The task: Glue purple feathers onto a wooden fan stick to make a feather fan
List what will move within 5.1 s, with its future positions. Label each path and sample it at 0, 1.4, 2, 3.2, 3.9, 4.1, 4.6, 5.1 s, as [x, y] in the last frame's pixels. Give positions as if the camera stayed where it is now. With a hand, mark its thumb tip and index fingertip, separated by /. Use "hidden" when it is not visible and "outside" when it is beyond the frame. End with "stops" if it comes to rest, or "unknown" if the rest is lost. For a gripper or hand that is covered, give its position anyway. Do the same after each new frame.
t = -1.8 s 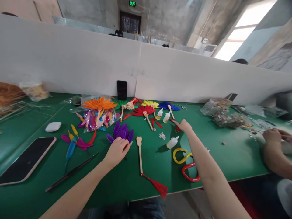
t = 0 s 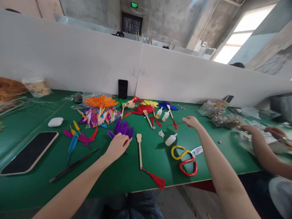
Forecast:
wooden fan stick with red tassel: [140, 153] [140, 153] [140, 153] [140, 153] [142, 154] [143, 147] [139, 152] [135, 152]
red feather: [179, 123] [171, 120] [69, 127] [84, 125] stops
left hand: [130, 139]/[127, 145] [132, 140]/[134, 136] [64, 122]/[68, 125] [125, 137]/[126, 133] [127, 135]/[130, 131] [126, 134]/[128, 131] [136, 138]/[139, 135] [134, 137]/[137, 137]
right hand: [183, 119]/[183, 123] [166, 122]/[165, 122] [118, 141]/[120, 149] [151, 125]/[150, 132] [138, 138]/[141, 143] [142, 131]/[143, 141] [139, 137]/[138, 147] [133, 145]/[132, 147]

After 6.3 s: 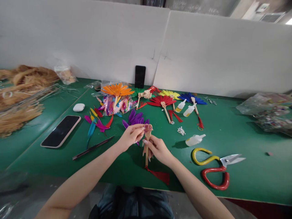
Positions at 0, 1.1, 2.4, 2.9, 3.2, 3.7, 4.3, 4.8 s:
left hand: [145, 128]/[150, 131] [146, 128]/[149, 128] [147, 130]/[150, 128] [145, 128]/[150, 128] [147, 135]/[151, 127] [148, 134]/[152, 130] [148, 132]/[147, 138] [148, 133]/[149, 136]

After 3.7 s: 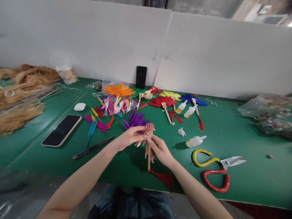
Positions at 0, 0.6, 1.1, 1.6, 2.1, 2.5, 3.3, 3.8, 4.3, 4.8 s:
left hand: [148, 134]/[153, 130] [148, 132]/[148, 138] [148, 133]/[150, 137] [147, 130]/[144, 139] [146, 129]/[143, 139] [146, 129]/[143, 138] [145, 128]/[140, 137] [143, 128]/[147, 122] [143, 128]/[147, 127] [142, 125]/[146, 122]

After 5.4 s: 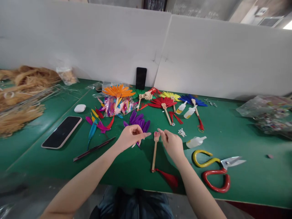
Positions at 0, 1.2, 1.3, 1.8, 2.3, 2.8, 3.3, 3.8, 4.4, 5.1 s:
translucent white glue bottle: [195, 142] [195, 142] [195, 142] [195, 142] [195, 142] [195, 142] [195, 140] [176, 123] [153, 127] [151, 126]
left hand: [149, 135]/[141, 137] [151, 137]/[140, 140] [152, 137]/[142, 143] [150, 134]/[144, 154] [150, 136]/[145, 165] [149, 133]/[148, 154] [201, 152]/[195, 138] [184, 131]/[177, 129] [158, 132]/[156, 129] [155, 130]/[145, 128]
right hand: [157, 133]/[161, 142] [151, 135]/[151, 141] [152, 134]/[152, 142] [156, 131]/[153, 137] [152, 133]/[149, 137] [196, 140]/[189, 146] [199, 160]/[194, 169] [193, 151]/[185, 158] [178, 137]/[172, 147] [177, 136]/[170, 136]

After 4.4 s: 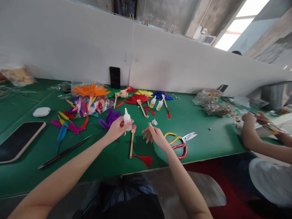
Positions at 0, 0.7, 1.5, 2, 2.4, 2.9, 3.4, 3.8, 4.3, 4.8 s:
translucent white glue bottle: [127, 120] [124, 118] [131, 113] [137, 115] stops
left hand: [132, 123]/[131, 122] [128, 121]/[119, 121] [138, 115]/[132, 111] [142, 121]/[140, 112] [143, 122]/[142, 117] [142, 120]/[143, 116] [143, 119]/[143, 115] [143, 118]/[143, 115] [142, 118]/[141, 115] [141, 118]/[144, 112]
right hand: [148, 124]/[145, 134] [147, 124]/[143, 125] [130, 122]/[129, 116] [135, 120]/[134, 117] [137, 122]/[134, 117] [137, 122]/[134, 120] [137, 120]/[135, 118] [137, 119]/[135, 117] [136, 120]/[134, 116] [135, 121]/[134, 119]

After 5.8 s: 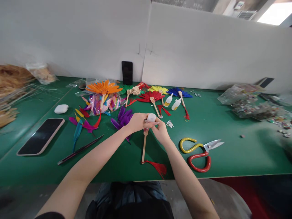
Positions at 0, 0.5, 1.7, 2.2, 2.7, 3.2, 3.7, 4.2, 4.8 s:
left hand: [156, 123]/[149, 123] [155, 121]/[149, 123] [154, 120]/[149, 122] [154, 118]/[150, 120] [155, 119]/[153, 118] [156, 119]/[154, 119] [143, 123]/[147, 113] [151, 167]/[158, 161] [149, 165]/[159, 163]

